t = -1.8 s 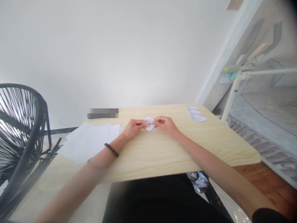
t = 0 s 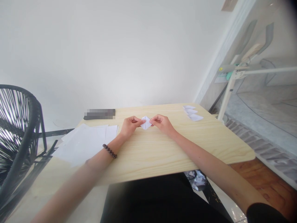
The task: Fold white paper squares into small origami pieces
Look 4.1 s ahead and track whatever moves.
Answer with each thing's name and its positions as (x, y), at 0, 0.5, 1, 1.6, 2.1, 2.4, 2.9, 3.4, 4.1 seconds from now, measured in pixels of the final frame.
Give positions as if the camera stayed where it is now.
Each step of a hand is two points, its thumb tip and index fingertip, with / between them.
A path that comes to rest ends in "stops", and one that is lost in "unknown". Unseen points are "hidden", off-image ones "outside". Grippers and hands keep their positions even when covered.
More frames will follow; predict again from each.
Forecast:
white folded origami paper: (146, 123) (145, 123) (146, 125) (146, 125) (147, 127) (148, 127) (149, 129) (148, 130) (146, 130)
left hand: (144, 121)/(142, 123) (144, 122)/(139, 122) (146, 123)/(147, 123) (145, 124)/(147, 123) (146, 128)/(147, 128) (147, 128)/(148, 128) (147, 128)/(147, 129) (147, 128)/(148, 127) (146, 124)/(147, 126)
right hand: (151, 122)/(152, 122) (151, 122)/(152, 122) (151, 124)/(152, 121) (151, 122)/(153, 128) (150, 126)/(152, 128) (151, 124)/(153, 128) (150, 125)/(151, 129) (149, 126)/(150, 130) (148, 130)/(154, 132)

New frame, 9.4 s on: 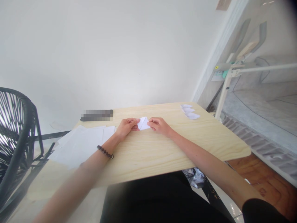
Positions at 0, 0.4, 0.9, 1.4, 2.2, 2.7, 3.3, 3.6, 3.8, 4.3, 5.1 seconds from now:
white folded origami paper: (143, 123) (144, 131) (143, 121) (144, 121) (145, 121) (144, 121) (143, 122) (143, 120) (142, 119) (144, 125) (144, 124)
left hand: (140, 121)/(141, 124) (142, 125)/(143, 128) (143, 126)/(142, 123) (142, 124)/(142, 123) (143, 125)/(143, 125) (143, 126)/(144, 124) (144, 129)/(144, 128) (142, 124)/(144, 124) (141, 124)/(142, 123) (139, 128)/(142, 127) (142, 127)/(143, 125)
right hand: (149, 124)/(151, 128) (148, 125)/(149, 129) (148, 126)/(147, 127) (148, 128)/(147, 129) (147, 129)/(147, 131) (149, 122)/(149, 129) (149, 123)/(149, 130) (150, 121)/(149, 127) (150, 121)/(148, 120) (150, 125)/(149, 125) (149, 124)/(147, 125)

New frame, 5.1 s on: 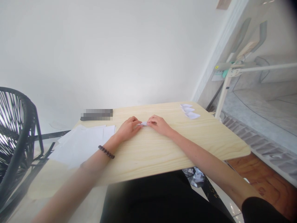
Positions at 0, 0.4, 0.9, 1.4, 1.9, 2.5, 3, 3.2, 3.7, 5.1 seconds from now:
left hand: (142, 127)/(143, 124) (141, 123)/(144, 123) (141, 122)/(142, 122) (142, 123)/(142, 123) (142, 121)/(141, 122) (142, 120)/(138, 119) (143, 127)/(146, 124) (142, 125)/(145, 123) (143, 126)/(144, 124) (141, 123)/(144, 125)
right hand: (149, 124)/(148, 125) (149, 121)/(147, 121) (150, 121)/(147, 120) (149, 122)/(147, 122) (148, 120)/(148, 121) (148, 121)/(149, 120) (149, 122)/(148, 121) (148, 122)/(146, 122) (147, 126)/(144, 124) (147, 124)/(152, 129)

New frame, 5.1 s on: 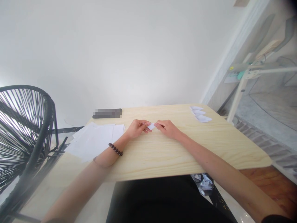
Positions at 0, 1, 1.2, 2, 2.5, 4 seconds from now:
white folded origami paper: (151, 126) (152, 126) (152, 125) (149, 124) (150, 124) (150, 119)
left hand: (150, 124)/(153, 126) (150, 125)/(153, 127) (150, 123)/(153, 127) (152, 126)/(150, 125) (148, 121)/(150, 122) (151, 118)/(151, 119)

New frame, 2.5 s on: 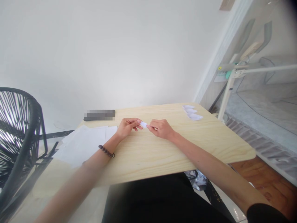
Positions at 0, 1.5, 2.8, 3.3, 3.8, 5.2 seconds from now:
white folded origami paper: (143, 125) (143, 120) (142, 113) (142, 112) (143, 113) (141, 113)
left hand: (141, 122)/(143, 123) (144, 118)/(144, 119) (144, 112)/(145, 114) (143, 112)/(144, 113) (144, 113)/(145, 114) (142, 112)/(143, 111)
right hand: (150, 127)/(153, 130) (147, 122)/(150, 126) (147, 117)/(148, 120) (146, 116)/(148, 120) (146, 117)/(148, 121) (148, 116)/(145, 115)

